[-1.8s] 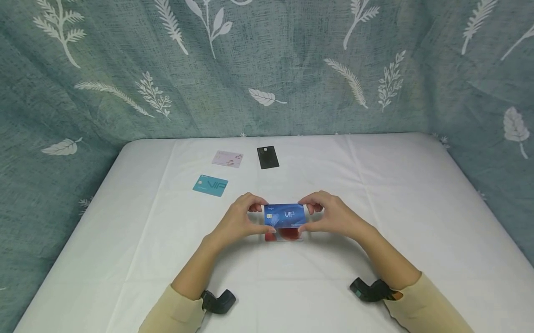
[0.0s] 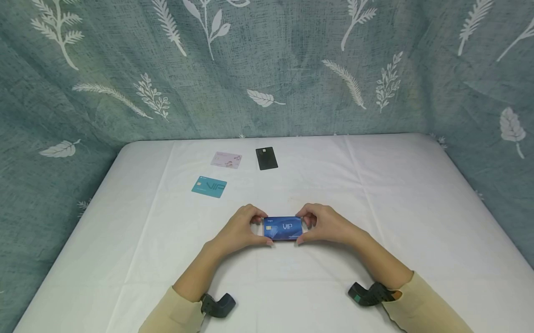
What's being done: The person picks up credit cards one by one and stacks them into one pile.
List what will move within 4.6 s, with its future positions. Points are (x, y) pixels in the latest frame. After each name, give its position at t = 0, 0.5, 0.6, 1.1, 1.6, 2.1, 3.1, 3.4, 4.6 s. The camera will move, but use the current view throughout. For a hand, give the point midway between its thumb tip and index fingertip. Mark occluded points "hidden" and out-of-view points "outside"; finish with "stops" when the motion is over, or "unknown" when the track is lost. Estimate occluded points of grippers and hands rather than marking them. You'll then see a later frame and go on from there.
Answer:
left hand: (276, 228) (277, 229) (277, 229) (277, 230) (276, 230) (277, 229) (276, 229) (275, 226) (250, 206)
right hand: (302, 228) (301, 231) (301, 231) (302, 231) (302, 231) (301, 230) (301, 230) (301, 227) (285, 204)

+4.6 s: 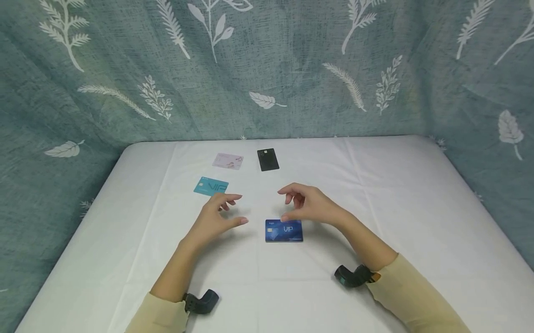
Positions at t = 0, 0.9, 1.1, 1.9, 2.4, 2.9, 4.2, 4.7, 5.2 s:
left hand: (252, 206) (223, 188) (217, 184) (211, 180) (211, 182) (213, 182) (211, 184) (212, 185) (213, 188)
right hand: (286, 205) (267, 186) (261, 184) (242, 183) (232, 187) stops

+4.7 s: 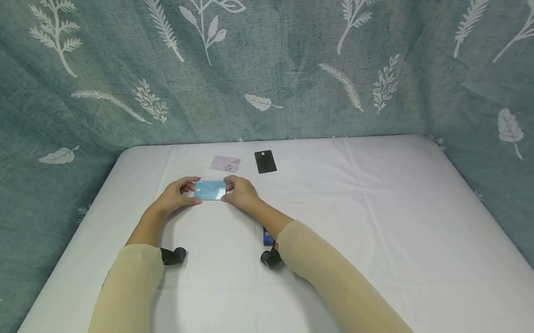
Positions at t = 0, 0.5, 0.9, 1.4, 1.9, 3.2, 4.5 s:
teal VIP credit card: (210, 191) (211, 191) (211, 194) (212, 196) (214, 198) (223, 197) (245, 203)
left hand: (209, 188) (211, 191) (211, 193) (212, 196) (213, 196) (221, 196) (241, 203)
right hand: (231, 188) (229, 190) (229, 193) (229, 195) (232, 196) (242, 196) (265, 204)

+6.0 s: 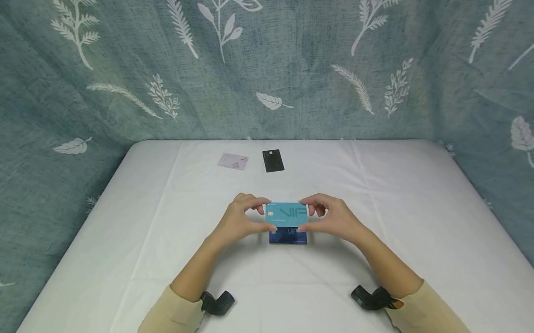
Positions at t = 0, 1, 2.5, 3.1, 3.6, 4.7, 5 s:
teal VIP credit card: (286, 215) (287, 223) (288, 232) stops
left hand: (279, 215) (280, 222) (282, 230) (280, 231) (281, 231) (274, 212) (270, 202)
right hand: (305, 215) (304, 224) (306, 234) (306, 233) (307, 234) (308, 211) (308, 202)

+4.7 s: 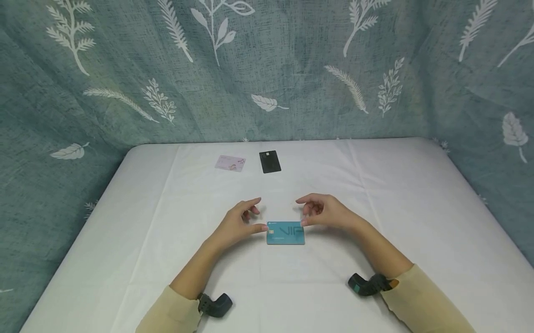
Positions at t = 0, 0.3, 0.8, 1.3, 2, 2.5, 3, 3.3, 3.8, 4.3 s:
left hand: (271, 212) (267, 202) (262, 189) (263, 174) (267, 166) (269, 164) (273, 165) (274, 167) (269, 165) (270, 168)
right hand: (304, 211) (304, 201) (302, 186) (293, 170) (288, 163) (283, 163) (282, 164) (282, 164) (281, 166) (284, 169)

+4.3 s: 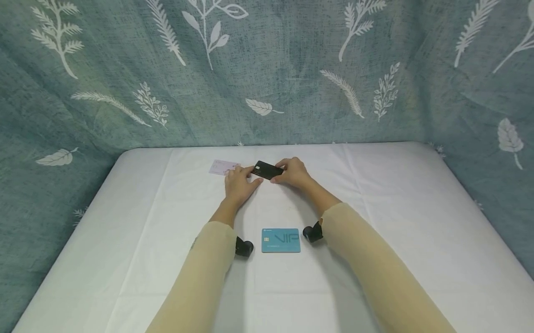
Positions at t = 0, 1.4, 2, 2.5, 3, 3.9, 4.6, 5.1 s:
black credit card: (268, 170) (271, 178) (270, 178) (270, 178) (271, 181) (275, 191) (278, 195) (279, 201)
left hand: (265, 172) (267, 177) (266, 177) (267, 177) (268, 180) (272, 190) (274, 195) (273, 202)
right hand: (279, 173) (287, 177) (287, 176) (286, 176) (287, 180) (291, 191) (294, 196) (297, 202)

